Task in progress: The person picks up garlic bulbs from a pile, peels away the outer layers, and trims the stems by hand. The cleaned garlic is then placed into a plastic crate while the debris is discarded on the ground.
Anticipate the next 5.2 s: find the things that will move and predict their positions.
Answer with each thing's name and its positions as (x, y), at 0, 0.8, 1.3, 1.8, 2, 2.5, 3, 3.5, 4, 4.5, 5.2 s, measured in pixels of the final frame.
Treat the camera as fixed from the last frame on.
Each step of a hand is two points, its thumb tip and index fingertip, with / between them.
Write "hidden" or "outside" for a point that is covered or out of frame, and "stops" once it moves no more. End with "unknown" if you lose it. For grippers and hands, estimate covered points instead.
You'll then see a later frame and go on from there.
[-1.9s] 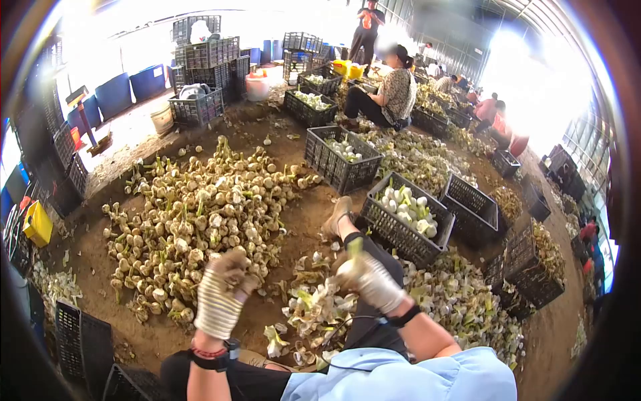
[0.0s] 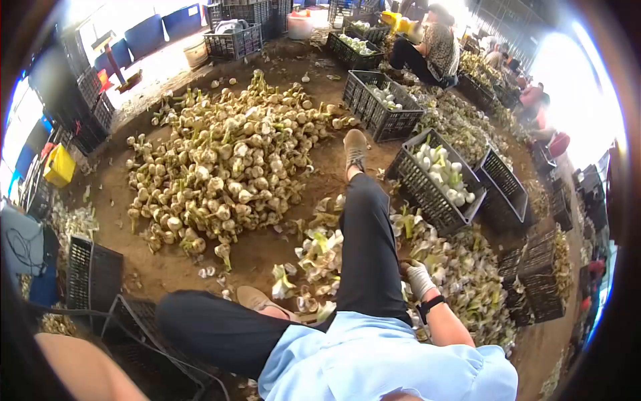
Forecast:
garlic bulb with stem: hidden hidden hidden hidden hidden hidden (234, 144) (239, 196) (263, 205) (265, 204) (269, 201)
heap of garlic peels: (319, 261) (325, 223) (401, 274) (414, 276) hidden hidden hidden hidden hidden hidden hidden
left hand: (151, 197)/(103, 169) (288, 264)/(273, 277) (329, 267)/(334, 271) (216, 175)/(218, 173) (189, 181)/(188, 177) (225, 195)/(226, 194) (220, 197)/(222, 196) (250, 201)/(231, 182) (272, 217)/(256, 192) (248, 193)/(249, 192) (265, 207)/(259, 199)
right hand: (401, 265)/(397, 264) (358, 252)/(355, 254) (385, 312)/(386, 309) (399, 301)/(394, 296) (431, 203)/(429, 194) (266, 198)/(269, 194) (234, 147)/(236, 145) (257, 196)/(253, 182) (274, 201)/(268, 191) (286, 207)/(279, 205) (299, 208)/(299, 192)

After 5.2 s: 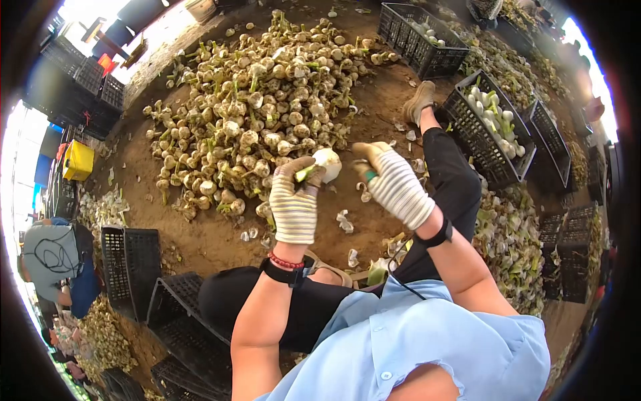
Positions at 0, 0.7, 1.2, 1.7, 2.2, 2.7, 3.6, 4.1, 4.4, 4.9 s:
garlic bulb with stem: (324, 164) (329, 170) (337, 166) (433, 140) hidden hidden hidden hidden hidden hidden
garlic bulb with stem: hidden hidden hidden hidden hidden (271, 131) (296, 185) (309, 181) (310, 180) (316, 176)
left hand: (320, 172)/(312, 162) (314, 183)/(310, 180) (322, 177)/(319, 173) (325, 181)/(318, 157) (243, 172)/(237, 167) (238, 177)/(234, 173) (311, 197)/(288, 173) (321, 195)/(302, 168) (323, 197)/(301, 166) (324, 195)/(309, 156)
right hand: (361, 169)/(359, 149) (380, 172)/(376, 155) (379, 159)/(374, 150) (437, 130)/(429, 136) (343, 130)/(341, 125) (269, 138)/(274, 130) (298, 182)/(297, 168) (322, 176)/(321, 166) (336, 179)/(327, 170) (332, 178)/(328, 157)

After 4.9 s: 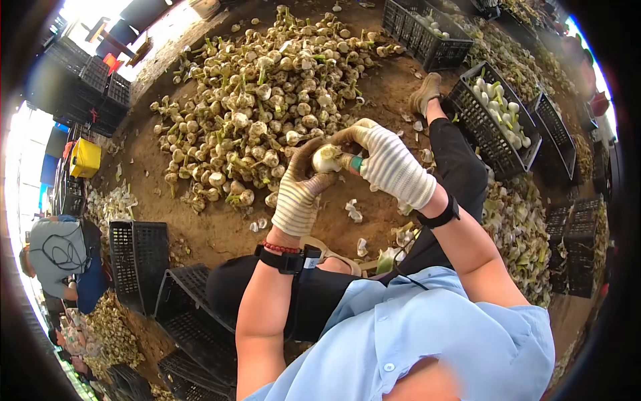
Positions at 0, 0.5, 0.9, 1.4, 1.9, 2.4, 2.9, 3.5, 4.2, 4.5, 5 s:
garlic bulb with stem: (327, 158) (327, 163) (323, 162) (327, 161) (334, 162) (344, 168) (343, 179) (354, 177) (429, 121) (464, 10) hidden
left hand: (334, 176)/(319, 140) (336, 180)/(317, 145) (336, 178)/(317, 147) (336, 179)/(321, 143) (331, 181)/(326, 143) (344, 184)/(337, 149) (354, 203)/(332, 141) (354, 201)/(327, 133) (327, 138)/(331, 138) (340, 130)/(343, 133) (329, 141)/(331, 140)
right hand: (342, 159)/(337, 140) (365, 143)/(365, 134) (339, 167)/(335, 154) (343, 168)/(335, 147) (364, 142)/(360, 140) (379, 157)/(368, 139) (359, 178)/(354, 162) (394, 167)/(381, 136) (433, 104)/(430, 115) (447, 38)/(439, 42) (540, 164)/(521, 146)

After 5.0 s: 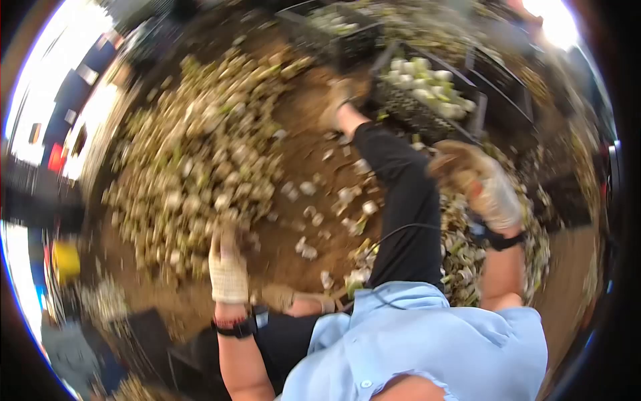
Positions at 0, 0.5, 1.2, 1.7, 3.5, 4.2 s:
garlic bulb with stem: hidden hidden (200, 215) (204, 258) (255, 262) (239, 251)
left hand: (224, 233)/(232, 223) (146, 266)/(151, 261) (187, 249)/(192, 245) (221, 264)/(189, 249) (232, 252)/(251, 251) (226, 256)/(232, 255)
right hand: (470, 179)/(442, 154) (326, 188)/(319, 169) (204, 220)/(196, 203) (207, 247)/(207, 235) (260, 263)/(255, 259) (299, 236)/(297, 225)

